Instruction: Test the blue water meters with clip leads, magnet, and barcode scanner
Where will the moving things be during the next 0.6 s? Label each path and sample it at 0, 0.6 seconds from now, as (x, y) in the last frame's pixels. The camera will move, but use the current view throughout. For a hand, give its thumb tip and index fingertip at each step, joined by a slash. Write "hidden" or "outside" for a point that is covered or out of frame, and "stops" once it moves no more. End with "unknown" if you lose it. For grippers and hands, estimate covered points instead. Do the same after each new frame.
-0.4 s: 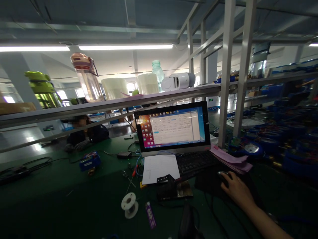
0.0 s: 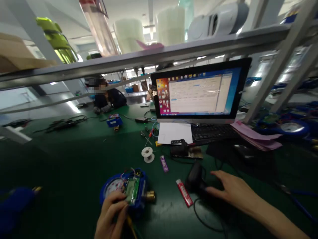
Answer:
black barcode scanner: (198, 180) (175, 190)
yellow and green clip leads: (132, 226) outside
right hand: (211, 184)/(210, 172) (187, 216)/(182, 210)

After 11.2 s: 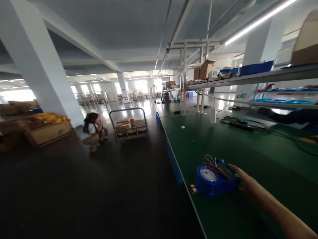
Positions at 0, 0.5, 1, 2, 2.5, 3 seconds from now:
blue water meter: (218, 179) (220, 186) outside hidden hidden hidden
right hand: (235, 168)/(231, 167) (243, 183)/(241, 191) unknown

